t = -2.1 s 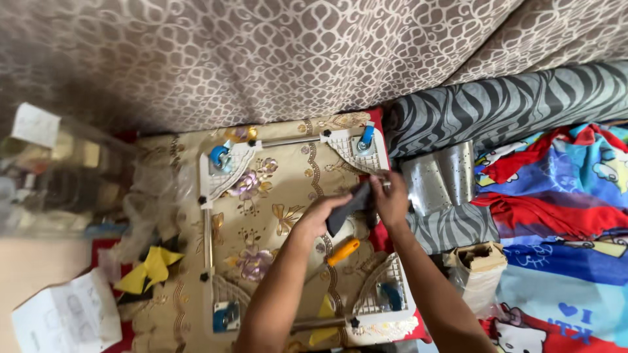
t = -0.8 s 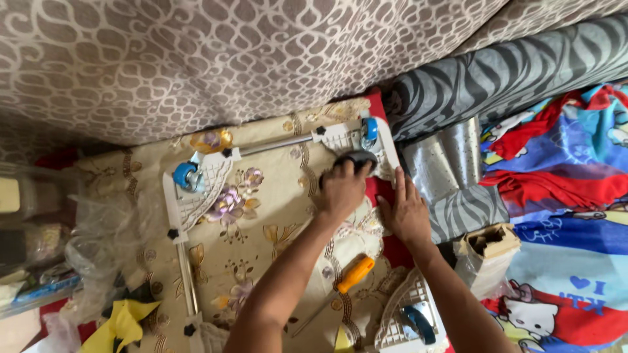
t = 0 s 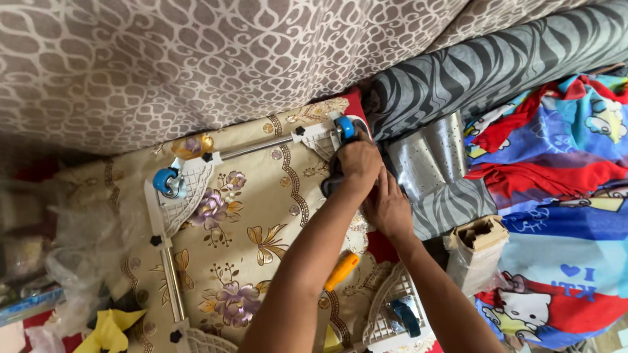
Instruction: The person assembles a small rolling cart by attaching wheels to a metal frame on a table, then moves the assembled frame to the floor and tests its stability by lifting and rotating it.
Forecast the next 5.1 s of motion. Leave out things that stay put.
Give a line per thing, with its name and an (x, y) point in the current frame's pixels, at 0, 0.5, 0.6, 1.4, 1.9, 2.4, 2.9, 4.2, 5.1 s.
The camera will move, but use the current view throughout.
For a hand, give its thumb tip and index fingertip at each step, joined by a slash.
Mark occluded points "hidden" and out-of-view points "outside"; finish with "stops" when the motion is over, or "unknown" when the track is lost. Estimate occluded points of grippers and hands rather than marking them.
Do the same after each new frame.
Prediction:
black and purple cloth: (339, 169) (342, 158) (340, 159) (336, 138) (340, 130) (327, 137) (329, 140) (250, 208) (232, 212)
left hand: (374, 153)/(355, 131) (375, 156)/(357, 133) (370, 156)/(354, 136) (347, 138)/(342, 130) (367, 131)/(362, 120) (334, 140)/(328, 117) (344, 133)/(333, 127) (231, 187)/(229, 170) (216, 212)/(193, 194)

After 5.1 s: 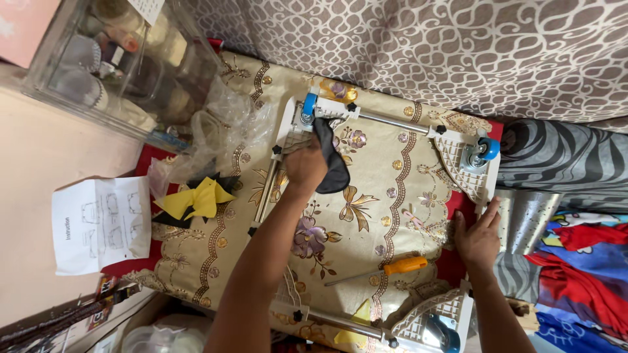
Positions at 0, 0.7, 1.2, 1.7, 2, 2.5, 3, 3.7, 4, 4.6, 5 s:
black and purple cloth: (330, 162) (299, 143) (294, 152) (304, 164) (362, 286) outside (466, 340) (443, 350) (429, 347) outside (465, 312)
left hand: (318, 154)/(311, 129) (327, 158)/(310, 137) (299, 132)/(296, 109) (308, 180)/(309, 161) (371, 289)/(377, 272) (373, 312)/(365, 294) (352, 306)/(357, 296) stops
right hand: (457, 213)/(501, 198) (457, 213)/(499, 196) (457, 214)/(498, 199) (455, 212)/(496, 196) (442, 273)/(448, 243) outside outside/(442, 349) outside (391, 339)/(412, 336) outside (457, 327)/(454, 316)

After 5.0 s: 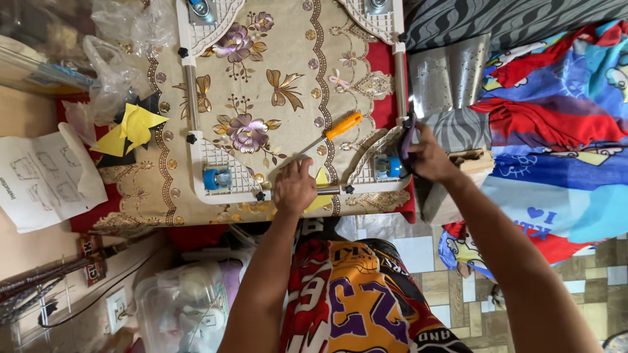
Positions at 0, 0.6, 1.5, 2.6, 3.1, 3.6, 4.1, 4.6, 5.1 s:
black and purple cloth: (406, 145) (394, 140) (435, 185) (242, 161) (266, 225) (236, 189) (229, 182) (208, 186) (205, 193)
left hand: (306, 177)/(307, 163) (307, 177)/(308, 160) (311, 176)/(310, 160) (233, 179)/(221, 166) (229, 222)/(241, 216) (254, 204)/(237, 199) (242, 203)/(231, 192) (211, 203)/(202, 191) (197, 214)/(194, 213)
right hand: (404, 162)/(398, 151) (388, 148)/(401, 94) (435, 190)/(435, 179) (387, 193)/(392, 179) (394, 187)/(400, 175) (385, 191)/(397, 176) (382, 189)/(397, 174) (386, 183)/(401, 165) (387, 183)/(403, 170)

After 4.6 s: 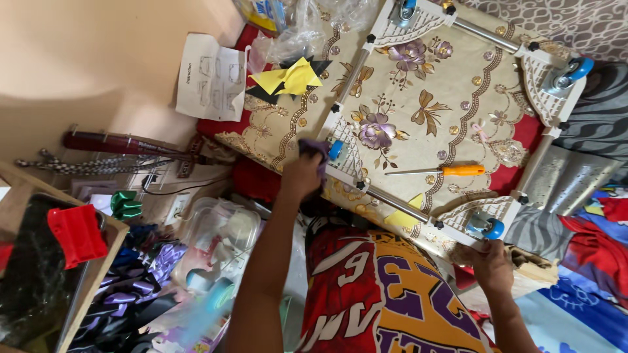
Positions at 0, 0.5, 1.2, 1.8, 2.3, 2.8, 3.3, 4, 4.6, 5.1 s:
white square cart frame with blue wheels: (447, 120) (447, 120) (447, 120) (447, 120) (502, 183) (627, 349) outside outside outside outside
black and purple cloth: (315, 157) (308, 160) (286, 122) (286, 122) hidden hidden hidden hidden hidden hidden
left hand: (318, 172)/(319, 158) (303, 173)/(300, 171) (341, 90)/(338, 84) (353, 103)/(341, 110) (411, 99)/(410, 109) (586, 209)/(587, 209) outside outside outside outside
right hand: (465, 251)/(488, 245) (465, 251)/(487, 250) (527, 221)/(526, 217) (509, 203)/(508, 203) (568, 281)/(566, 276) outside outside outside outside outside

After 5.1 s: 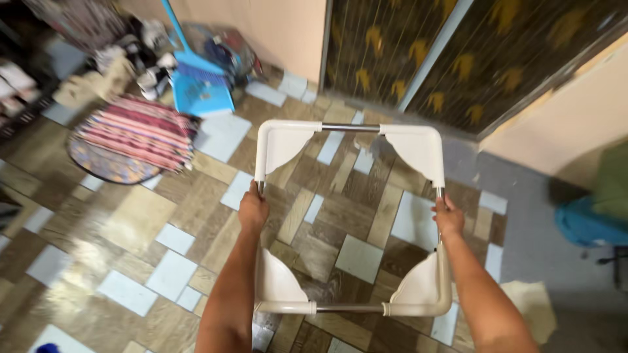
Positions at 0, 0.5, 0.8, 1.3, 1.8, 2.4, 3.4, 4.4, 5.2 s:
white square cart frame with blue wheels: (350, 214) (346, 197) (340, 191) (354, 163) (353, 152) (328, 163) (365, 209) (375, 214) (378, 205)
left hand: (262, 197)/(253, 180) (271, 178)/(265, 162) (272, 186)/(262, 168) (280, 216)/(286, 198) (278, 206)/(281, 191) (269, 239)/(269, 224) (287, 258)/(289, 243) (301, 269)/(294, 264) (272, 210)/(260, 203)
right hand: (437, 195)/(443, 191) (422, 186)/(427, 184) (410, 203)/(430, 188) (389, 253)/(400, 222) (388, 240)/(398, 209) (383, 230)/(380, 199) (413, 302)/(416, 269) (435, 312)/(435, 282) (483, 236)/(485, 228)

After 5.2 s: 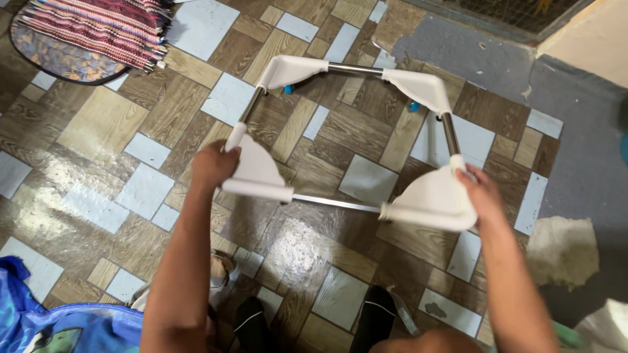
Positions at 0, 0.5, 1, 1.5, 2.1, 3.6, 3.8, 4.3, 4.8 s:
white square cart frame with blue wheels: (346, 135) (359, 120) (325, 124) (226, 111) (216, 126) (323, 143) (336, 141) (375, 150) (362, 149)
left hand: (239, 148)/(227, 142) (252, 131)/(237, 122) (359, 216)/(362, 182) (130, 221)/(112, 165) (91, 248)/(87, 189) (321, 223)/(310, 198) (289, 223)/(266, 208) (284, 188)/(272, 174) (277, 200)/(269, 195)
right hand: (457, 172)/(461, 166) (461, 160)/(460, 157) (381, 168)/(401, 156) (351, 70)/(333, 82) (327, 87)/(320, 90) (342, 232)/(346, 243) (401, 194)/(414, 184) (433, 244)/(442, 232) (435, 236)/(443, 221)

